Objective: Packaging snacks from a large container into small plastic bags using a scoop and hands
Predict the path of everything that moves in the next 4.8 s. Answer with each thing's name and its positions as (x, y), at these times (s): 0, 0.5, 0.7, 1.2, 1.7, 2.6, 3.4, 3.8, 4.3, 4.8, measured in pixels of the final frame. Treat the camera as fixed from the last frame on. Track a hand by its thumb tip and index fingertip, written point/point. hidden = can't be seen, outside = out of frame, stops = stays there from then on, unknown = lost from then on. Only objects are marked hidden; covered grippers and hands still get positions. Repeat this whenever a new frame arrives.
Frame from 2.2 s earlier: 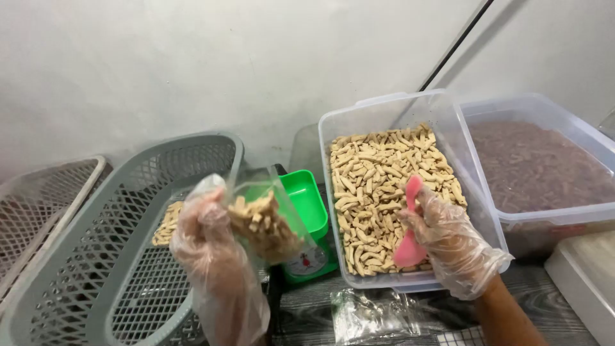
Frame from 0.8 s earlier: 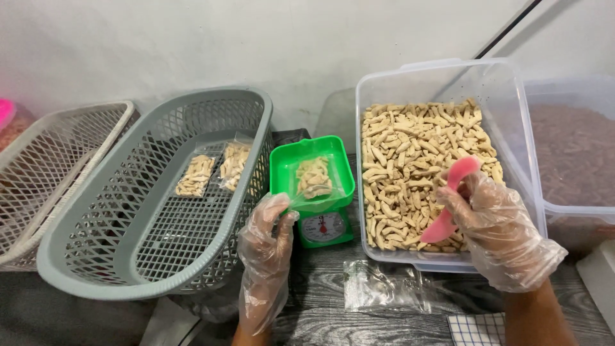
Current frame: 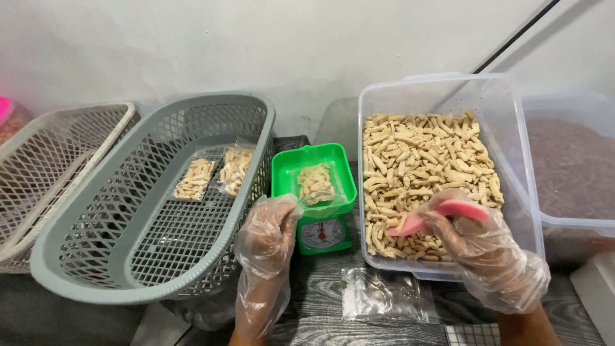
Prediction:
pink plastic scoop: (434, 216) (441, 227) (438, 238) (429, 254) (433, 245) (441, 226) (458, 236) (456, 240) (457, 243) (450, 239)
small clear bag filled with snacks: (316, 185) (324, 180) (328, 168) (331, 159) (324, 159) (322, 232) (352, 258) (353, 258) (351, 266) (349, 276)
left hand: (294, 211)/(294, 203) (295, 189)/(298, 182) (303, 178)/(304, 174) (302, 164)/(308, 163) (292, 145)/(300, 144) (287, 208)/(291, 210) (334, 226)/(338, 232) (338, 224)/(342, 227) (339, 230)/(339, 232) (338, 227)/(337, 232)
right hand: (428, 216)/(428, 216) (432, 232)/(426, 229) (430, 246)/(430, 245) (423, 254)/(423, 262) (433, 253)/(430, 261) (450, 236)/(442, 239) (472, 256)/(463, 250) (472, 261)/(462, 255) (488, 270)/(462, 258) (462, 262)/(459, 251)

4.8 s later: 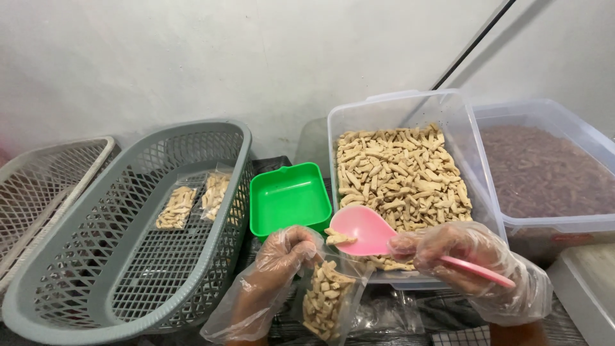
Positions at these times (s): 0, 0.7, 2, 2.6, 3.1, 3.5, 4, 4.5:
pink plastic scoop: (413, 250) (413, 265) (423, 246) (406, 254) (384, 258) (396, 265) (400, 266) (409, 263)
small clear bag filled with snacks: (328, 295) (324, 303) (283, 197) (278, 188) (282, 191) (290, 206) (287, 209) (285, 211)
left hand: (315, 246)/(313, 251) (315, 254)/(314, 260) (236, 187)/(240, 186) (245, 190)/(251, 187) (248, 199)/(251, 195) (263, 225)/(265, 220) (267, 239)/(259, 223) (271, 234)/(269, 224)
right hand: (425, 272)/(421, 261) (440, 289)/(420, 281) (412, 252)/(405, 253) (398, 245)/(389, 254) (379, 258)/(385, 263) (392, 247)/(420, 275) (389, 280)/(389, 261) (432, 273)/(418, 238)

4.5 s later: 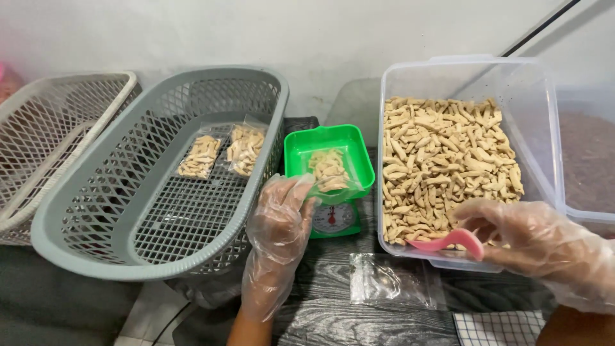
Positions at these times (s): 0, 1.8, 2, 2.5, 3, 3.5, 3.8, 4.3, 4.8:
small clear bag filled with snacks: (329, 171) (332, 287) (332, 290) (338, 294) (338, 291) (340, 291) (337, 291) (303, 279) (209, 145)
left hand: (311, 193)/(311, 182) (330, 306)/(313, 266) (343, 305)/(332, 274) (336, 291)/(341, 293) (322, 296)/(329, 289) (326, 290)/(324, 289) (333, 298)/(333, 290) (283, 286)/(310, 293) (175, 156)/(171, 125)
right hand: (470, 255)/(460, 217) (350, 284)/(338, 272) (354, 278)/(338, 290) (347, 294)/(345, 294) (354, 292)/(356, 300) (366, 291)/(355, 294) (355, 294)/(350, 301) (320, 287)/(309, 281) (242, 176)/(229, 153)

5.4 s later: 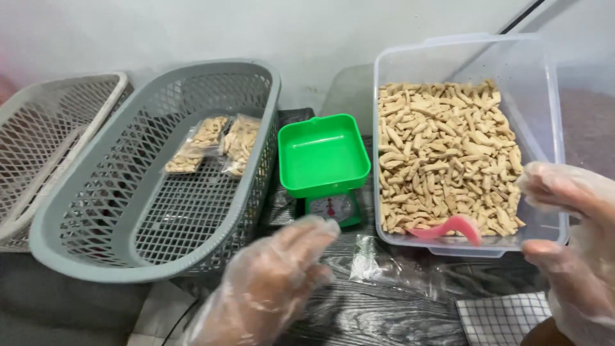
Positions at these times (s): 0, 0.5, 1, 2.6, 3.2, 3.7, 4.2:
pink plastic scoop: (447, 228) (447, 228) (493, 204) (457, 208) (443, 209) (450, 198) (452, 195)
empty clear plastic bag: (396, 268) (405, 285) (390, 297) (383, 231) (382, 228) (377, 225) (374, 223)
left hand: (331, 268)/(333, 230) (411, 319)/(420, 241) (378, 309)/(386, 265) (403, 247)/(375, 188) (400, 247)/(370, 186) (393, 240)/(364, 179) (380, 240)/(368, 184)
right hand: (526, 246)/(546, 179) (432, 270)/(418, 216) (491, 201)/(478, 197) (449, 212)/(434, 212) (468, 227)/(447, 207) (448, 205)/(436, 211) (446, 203)/(431, 209)

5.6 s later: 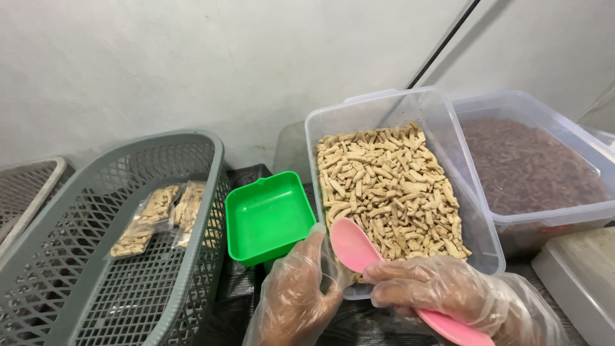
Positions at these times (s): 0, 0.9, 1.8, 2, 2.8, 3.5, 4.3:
pink plastic scoop: (396, 285) (390, 243) (409, 226) (386, 241) (444, 199) (389, 233) (486, 227)
right hand: (407, 309)/(380, 293) (383, 221)/(381, 211) (407, 214)/(412, 206) (373, 262)/(379, 219) (438, 190)/(458, 182) (383, 223)/(392, 214) (485, 233)/(479, 221)

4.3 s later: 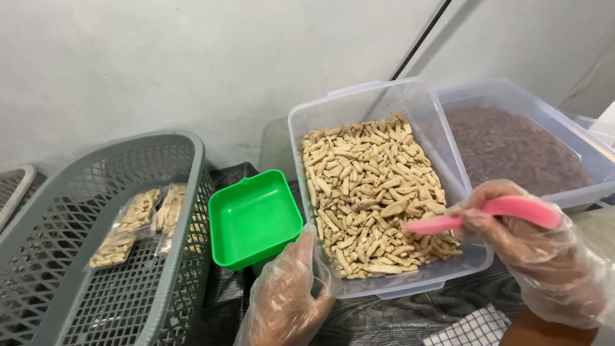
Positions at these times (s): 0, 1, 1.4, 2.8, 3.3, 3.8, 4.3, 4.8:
pink plastic scoop: (473, 217) (417, 235) (387, 244) (376, 258) (372, 254) (368, 261) (370, 257) (374, 252)
right hand: (472, 223)/(465, 212) (415, 248)/(406, 239) (385, 252)/(375, 246) (397, 256)/(370, 269) (388, 269)/(378, 245) (361, 274)/(347, 265) (379, 256)/(362, 260) (384, 264)/(374, 246)

